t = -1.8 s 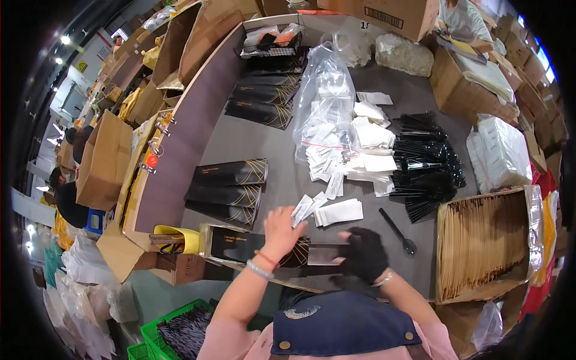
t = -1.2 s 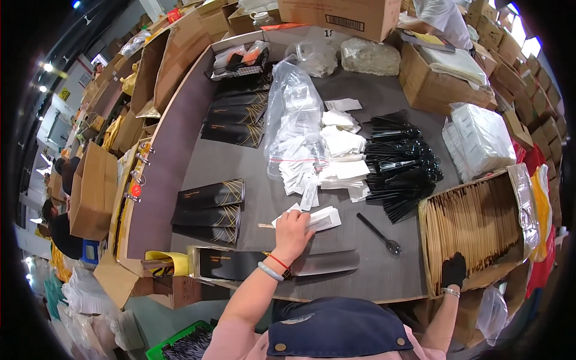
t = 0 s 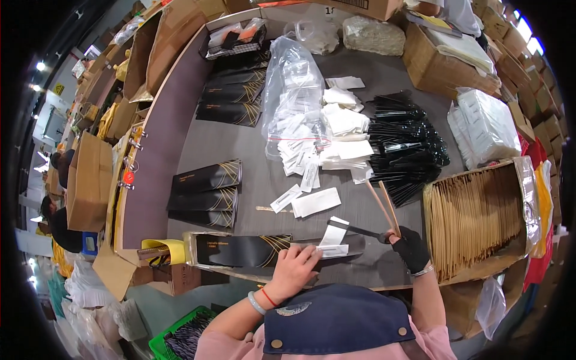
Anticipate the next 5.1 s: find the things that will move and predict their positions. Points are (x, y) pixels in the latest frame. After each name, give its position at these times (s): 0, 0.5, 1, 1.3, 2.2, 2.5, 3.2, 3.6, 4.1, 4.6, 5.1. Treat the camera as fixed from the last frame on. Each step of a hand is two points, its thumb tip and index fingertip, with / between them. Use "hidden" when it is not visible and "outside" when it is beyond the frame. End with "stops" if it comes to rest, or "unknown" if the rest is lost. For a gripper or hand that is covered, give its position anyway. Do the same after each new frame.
curved metal loading guide: (335, 251) (335, 251) (335, 251) (335, 251) (327, 246) (346, 228) (315, 251) (319, 247) stops
black and gold cutlery sleeve: (243, 250) (243, 250) (243, 250) (243, 250) (262, 251) (214, 209) (204, 184) stops
black plastic spoon: (362, 231) (375, 217) (351, 243) hidden hidden hidden hidden hidden hidden hidden hidden
small white toothpick packet: (331, 251) (336, 241) (326, 249) (316, 251) hidden hidden hidden hidden hidden hidden hidden
folded white napkin: (334, 233) (342, 232) (328, 244) (319, 246) hidden hidden hidden hidden hidden hidden hidden
pair of wooden chopsticks: (386, 211) (406, 198) (368, 214) (331, 232) hidden hidden hidden hidden hidden hidden hidden
small white toothpick packet: (286, 198) (286, 198) (286, 198) (286, 198) (286, 198) (286, 198) (286, 198) (286, 197) (281, 207) (293, 213) (294, 213)
left hand: (315, 273)/(321, 253) (331, 245)/(333, 233) (313, 268)/(319, 252) (298, 269)/(301, 249) (310, 261)/(323, 245) (257, 227)/(261, 218) (295, 252)/(271, 226) (271, 210)/(265, 200) (260, 215)/(261, 211) (267, 221)/(266, 218) (266, 220)/(265, 218)
right hand: (393, 237)/(391, 234) (400, 232)/(396, 230) (376, 242)/(373, 242) (359, 247)/(357, 235) (330, 259)/(336, 236) (359, 250)/(370, 226) (322, 267)/(324, 240) (403, 222)/(418, 206) (490, 193)/(498, 188) (473, 197)/(489, 191) (442, 213)/(461, 204)

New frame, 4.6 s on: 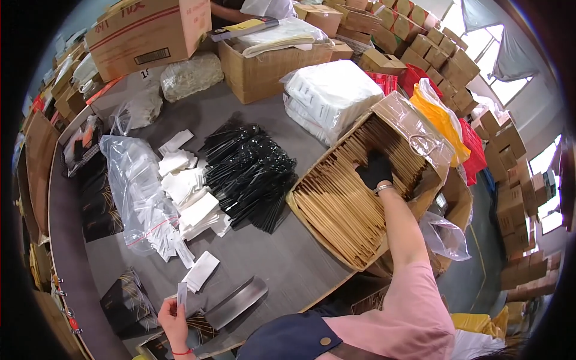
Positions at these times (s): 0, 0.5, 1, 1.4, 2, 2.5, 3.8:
small white toothpick packet: (182, 296) (184, 293) (188, 293) (192, 295) (194, 300) (196, 298) (209, 287)
left hand: (181, 305)/(179, 303) (182, 303)/(180, 303) (185, 302)/(183, 300) (188, 303)/(186, 302) (192, 307)/(190, 307) (193, 306)/(191, 306) (204, 294)/(201, 293)
right hand: (354, 166)/(369, 149) (327, 203)/(343, 182) (319, 225)/(335, 201) (378, 163)/(388, 150) (353, 166)/(369, 151) (340, 194)/(353, 171) (379, 291)/(381, 285)

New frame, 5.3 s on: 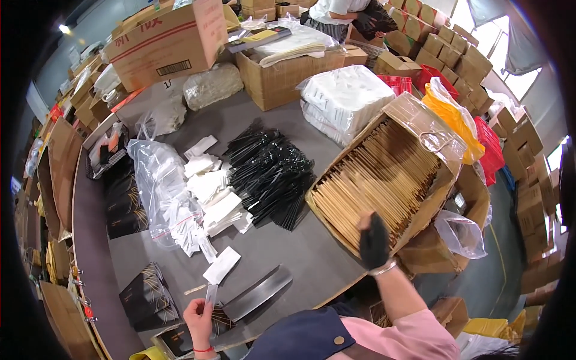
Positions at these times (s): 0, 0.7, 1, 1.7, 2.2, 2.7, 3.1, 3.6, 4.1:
small white toothpick packet: (212, 296) (214, 295) (217, 295) (216, 293) (230, 284) (332, 287) (317, 275) (269, 240) (251, 244)
wooden chopstick: hidden hidden hidden hidden (364, 204) (344, 255) (330, 266) (328, 253) (306, 261)
pair of wooden chopsticks: hidden hidden hidden hidden (368, 209) (343, 263) (335, 256) (361, 273) hidden
left hand: (211, 302)/(209, 303) (213, 302)/(211, 303) (214, 301)/(212, 301) (213, 300)/(211, 300) (226, 293)/(223, 292) (325, 293)/(326, 287) (314, 281)/(317, 276) (267, 253)/(269, 249) (246, 255)/(248, 253)
right hand: (365, 224)/(365, 222) (375, 202)/(380, 200) (376, 204)/(379, 205) (371, 207)/(376, 206) (388, 224)/(395, 217) (369, 266)/(380, 259) (355, 274)/(364, 265) (375, 284)/(378, 279) (405, 307)/(414, 300)

